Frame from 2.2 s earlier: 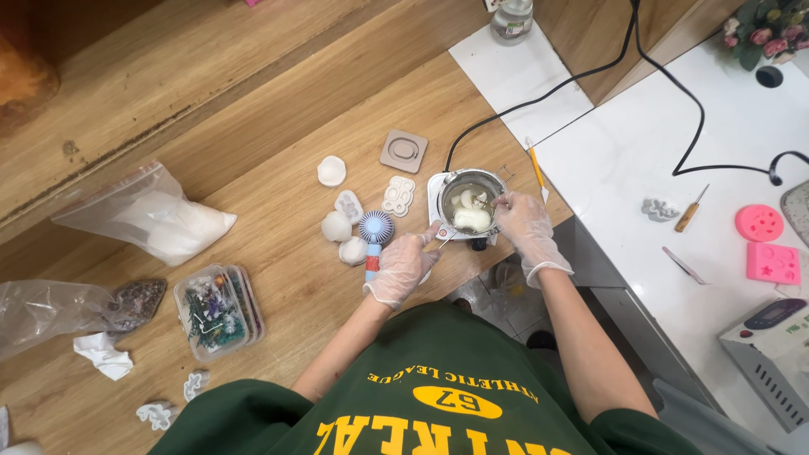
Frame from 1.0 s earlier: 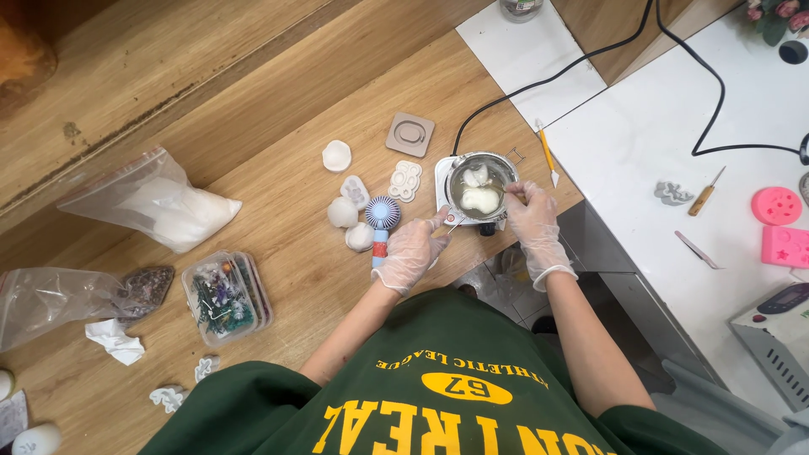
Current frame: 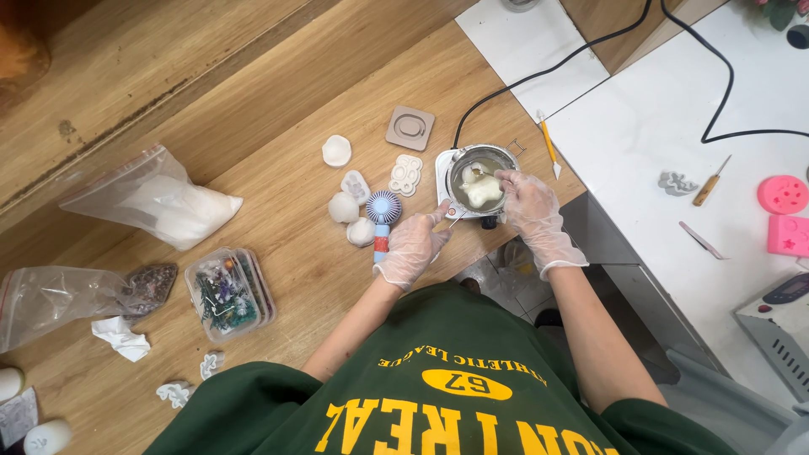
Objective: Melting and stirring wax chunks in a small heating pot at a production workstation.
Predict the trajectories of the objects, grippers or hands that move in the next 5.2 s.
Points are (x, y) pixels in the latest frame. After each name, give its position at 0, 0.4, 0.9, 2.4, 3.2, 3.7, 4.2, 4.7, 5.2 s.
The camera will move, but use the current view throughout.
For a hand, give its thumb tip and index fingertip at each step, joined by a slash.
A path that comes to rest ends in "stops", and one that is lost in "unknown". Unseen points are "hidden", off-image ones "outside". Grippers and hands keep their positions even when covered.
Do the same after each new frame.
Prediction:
small gold metal spoon: (490, 174) (485, 176) (485, 180) (509, 176) (515, 176) (508, 176) (498, 185) (503, 184) (492, 179)
right hand: (505, 183)/(499, 176) (495, 178)/(492, 176) (500, 185)/(493, 182) (536, 179)/(527, 176) (540, 187)/(531, 178) (539, 181)/(530, 178) (525, 193)/(516, 193) (519, 185)/(513, 184) (507, 185)/(502, 180)

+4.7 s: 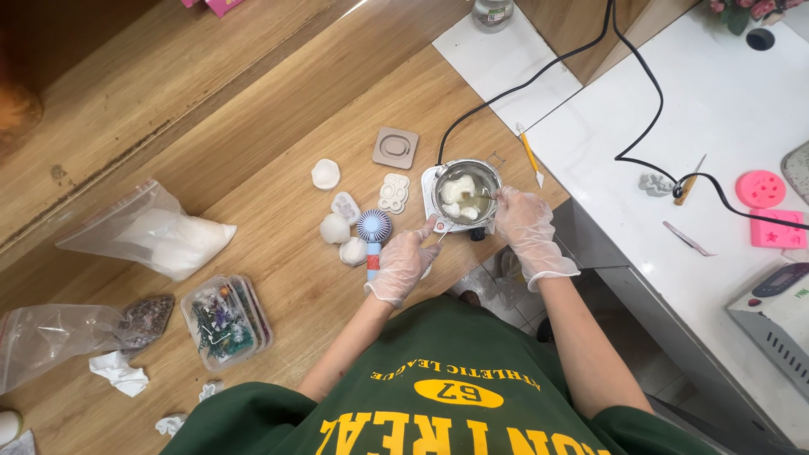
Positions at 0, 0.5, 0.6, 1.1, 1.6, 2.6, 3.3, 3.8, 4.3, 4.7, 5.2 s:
small gold metal spoon: (487, 197) (475, 193) (474, 195) stops
right hand: (502, 197)/(497, 197) (490, 198)/(485, 193) (489, 202)/(486, 195) (488, 208)/(491, 211) (485, 213)/(483, 211) (489, 205)/(487, 204) (494, 218)/(493, 218) (491, 215)/(492, 214) (486, 214)/(489, 210) (484, 213)/(485, 211) (490, 205)/(488, 205)

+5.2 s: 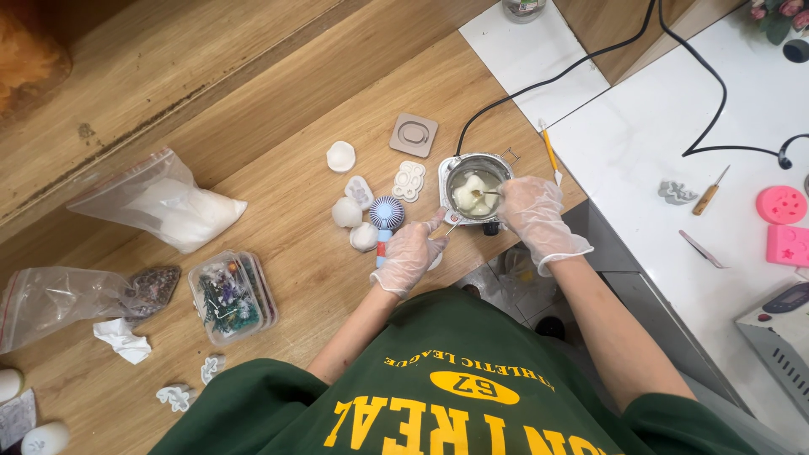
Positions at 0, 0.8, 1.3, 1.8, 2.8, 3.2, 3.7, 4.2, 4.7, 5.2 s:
small gold metal spoon: (488, 192) (485, 192) (486, 193) (485, 191) (490, 196) (506, 188) (490, 198) stops
left hand: (445, 240)/(441, 211) (447, 243)/(443, 214) (449, 243)/(445, 213) (447, 242)/(442, 215) (448, 242)/(444, 213) (449, 243)/(445, 215) (450, 242)/(446, 211) (460, 228)/(440, 207) stops
right hand: (507, 201)/(504, 201) (503, 208)/(499, 206) (507, 209)/(503, 208) (503, 204)/(503, 204) (502, 212)/(501, 212) (513, 195)/(520, 201) (511, 206)/(504, 200) (502, 210)/(499, 205) (493, 209)/(497, 213) (490, 203)/(495, 208)

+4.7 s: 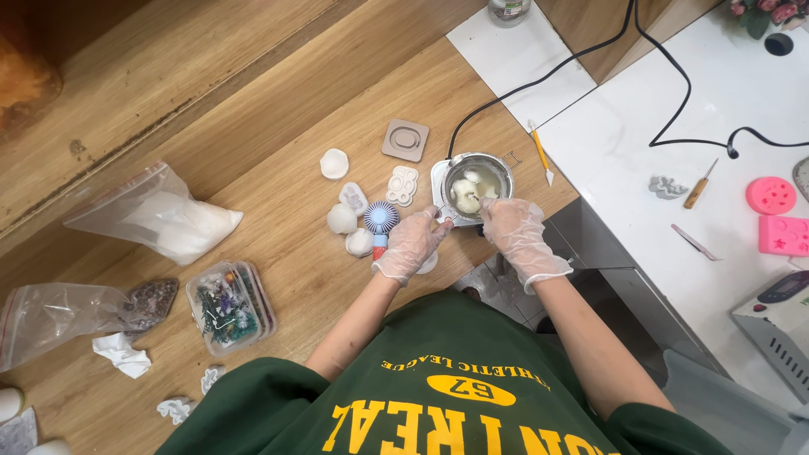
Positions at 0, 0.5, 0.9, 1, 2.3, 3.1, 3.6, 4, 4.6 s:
right hand: (482, 209)/(486, 212) (479, 203)/(484, 207) (492, 196)/(492, 196) (493, 203)/(493, 202) (500, 203)/(501, 204) (489, 210)/(490, 208) stops

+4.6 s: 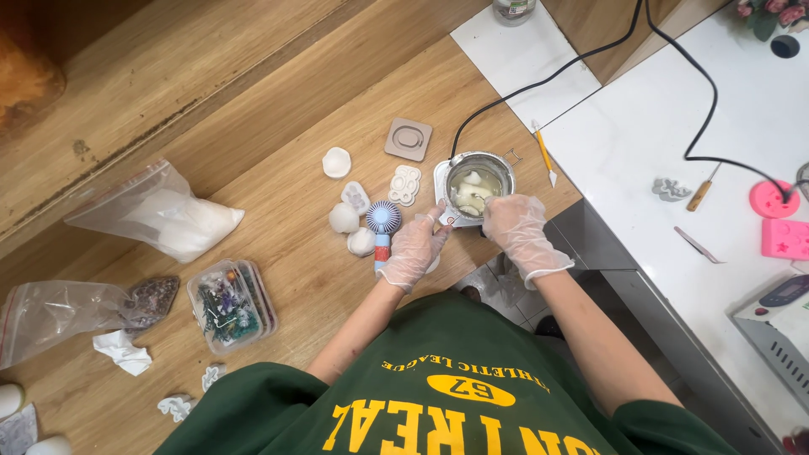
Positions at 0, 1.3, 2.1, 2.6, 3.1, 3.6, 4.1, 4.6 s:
right hand: (490, 210)/(496, 214) (486, 208)/(490, 206) (486, 222)/(491, 222) (483, 218)/(488, 220) (481, 219)/(484, 219) (481, 217)/(483, 217) stops

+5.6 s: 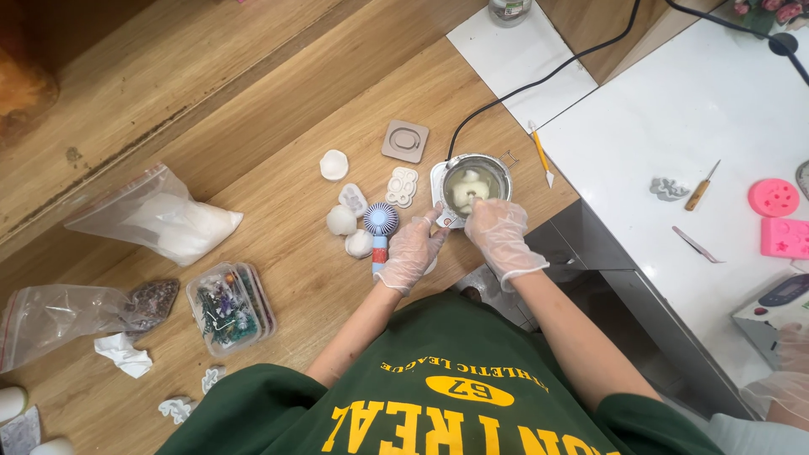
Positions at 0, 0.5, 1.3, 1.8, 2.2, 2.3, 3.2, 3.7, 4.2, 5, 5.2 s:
small gold metal spoon: (474, 198) (474, 200) (476, 203) (475, 201) (477, 196) (476, 196) (478, 198) (484, 204) (484, 207) (508, 200) (505, 203)
right hand: (477, 213)/(479, 212) (479, 216)/(481, 215) (482, 221)/(485, 223) (480, 216)/(481, 217) (482, 211)/(483, 213) (480, 212)/(481, 213) (482, 215)/(484, 218) (489, 220)/(491, 220) (488, 221)/(492, 223) (513, 203)/(515, 197) (510, 206)/(510, 200)

